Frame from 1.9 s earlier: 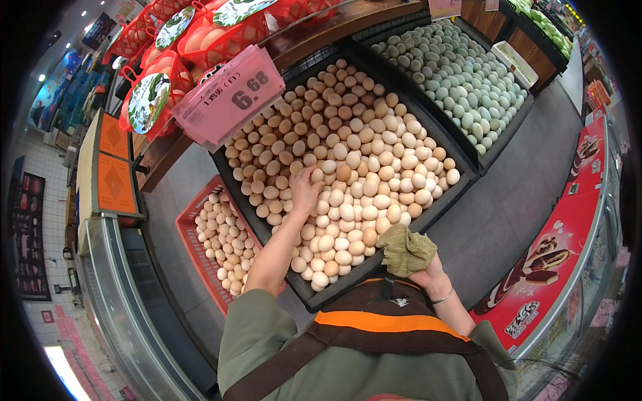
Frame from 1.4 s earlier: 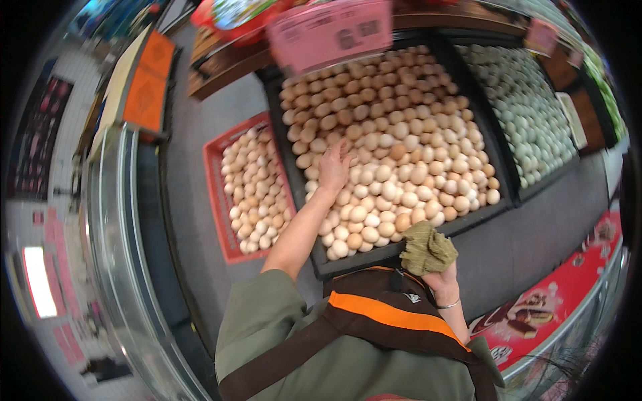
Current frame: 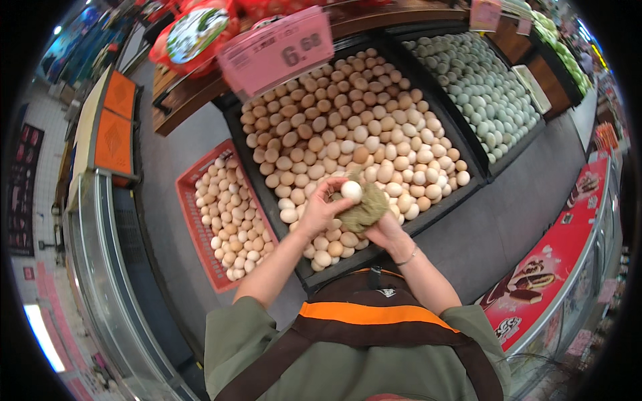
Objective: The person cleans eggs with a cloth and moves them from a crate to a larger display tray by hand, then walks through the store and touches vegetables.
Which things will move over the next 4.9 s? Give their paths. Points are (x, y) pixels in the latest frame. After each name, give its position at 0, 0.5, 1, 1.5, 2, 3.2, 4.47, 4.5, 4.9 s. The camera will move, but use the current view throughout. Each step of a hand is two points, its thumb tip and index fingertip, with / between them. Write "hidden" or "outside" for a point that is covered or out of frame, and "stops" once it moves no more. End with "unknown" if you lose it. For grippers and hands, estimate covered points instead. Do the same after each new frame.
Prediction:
olive green cloth: (365, 209) (371, 194) (371, 194) (378, 227) (398, 251) (377, 247) (368, 243) stops
white egg: (351, 190) (365, 189) (363, 187) (345, 190) hidden (260, 230) hidden hidden hidden
left hand: (350, 200)/(348, 181) (363, 201)/(364, 180) (363, 200)/(364, 180) (350, 197)/(344, 181) (314, 157)/(322, 144) (256, 234)/(263, 218) (240, 254)/(228, 249) (240, 254)/(228, 248) (238, 248)/(233, 236)
right hand: (371, 191)/(354, 187) (374, 178)/(362, 177) (371, 183)/(362, 175) (383, 211)/(375, 210) (406, 237)/(396, 237) (393, 223)/(372, 225) (382, 221)/(363, 224) stops

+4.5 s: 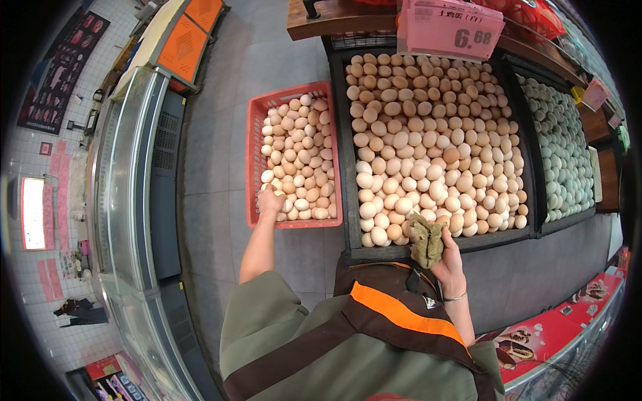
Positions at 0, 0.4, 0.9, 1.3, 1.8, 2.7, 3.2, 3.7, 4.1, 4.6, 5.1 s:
olive green cloth: (426, 240) (427, 242) (428, 241) (431, 240) (444, 248) (438, 242) (441, 249) (492, 241) (542, 191) (552, 215) hidden
brown egg: hidden hidden (288, 175) (413, 159) (429, 155) hidden hidden hidden hidden hidden hidden
cream egg: hidden hidden (267, 175) (402, 138) (429, 139) hidden hidden hidden hidden hidden hidden
cream egg: hidden hidden hidden hidden hidden hidden (370, 169) (432, 141) hidden hidden hidden
left hand: (284, 198)/(274, 188) (286, 192)/(284, 178) (289, 183)/(284, 170) (410, 165)/(413, 151) (428, 161)/(430, 144) (292, 212)/(285, 200) (371, 174)/(374, 158) (437, 150)/(431, 134) (434, 147)/(426, 131) (590, 192)/(589, 188) (614, 202)/(614, 202)
right hand: (447, 226)/(429, 221) (449, 227)/(430, 221) (447, 228)/(428, 221) (451, 228)/(433, 220) (462, 238)/(447, 227) (459, 230)/(440, 221) (463, 242)/(445, 231) (507, 238)/(498, 226) (527, 202)/(533, 190) (556, 213)/(553, 209) (554, 294)/(551, 296)

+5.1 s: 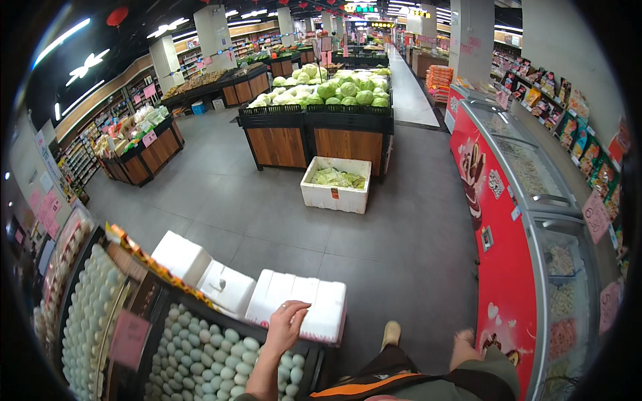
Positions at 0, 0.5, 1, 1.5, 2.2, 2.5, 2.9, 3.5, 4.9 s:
left hand: (305, 312)/(307, 307) (341, 295)/(332, 297) (278, 172)/(273, 171) (239, 197)/(237, 199) (212, 130)/(209, 131) (215, 135)/(215, 138) (227, 122)/(227, 122) (253, 100)/(253, 102) (283, 77)/(282, 78)
right hand: (457, 335)/(458, 336) (408, 221)/(410, 227) (351, 149)/(355, 151) (284, 67)/(287, 60) (244, 130)/(248, 132) (245, 112)/(245, 114) (272, 109)/(270, 109) (286, 98)/(285, 99) (306, 70)/(305, 70)

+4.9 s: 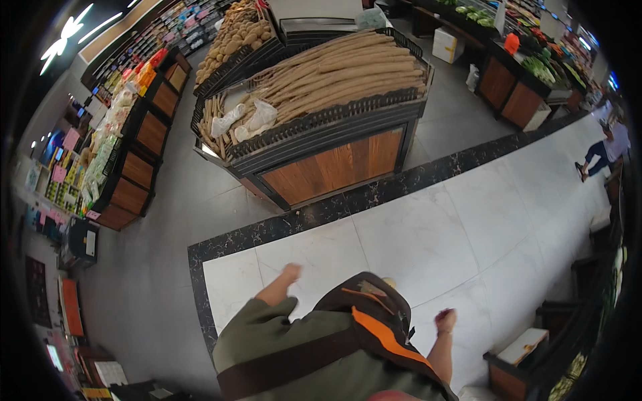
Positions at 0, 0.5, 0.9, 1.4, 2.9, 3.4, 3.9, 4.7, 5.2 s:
crumpled clear plastic bag: (228, 120) (228, 120) (231, 114) (215, 111) (217, 109) (217, 109) (217, 109) hidden hidden
short piece of Chinese yam: hidden hidden hidden (240, 121) (240, 111) (247, 90) hidden hidden hidden
left hand: (310, 276)/(312, 271) (321, 192)/(322, 188) (235, 125)/(232, 120) (212, 120)/(211, 118) (240, 116)/(237, 117) (303, 93)/(303, 92) (412, 162)/(413, 168) (575, 158)/(576, 159) (541, 143)/(537, 143)
right hand: (452, 310)/(447, 314) (461, 266)/(460, 273) (423, 212)/(420, 217) (387, 179)/(386, 186) (369, 172)/(370, 178) (381, 183)/(379, 191) (441, 207)/(439, 218) (525, 251)/(523, 254) (589, 210)/(587, 212)

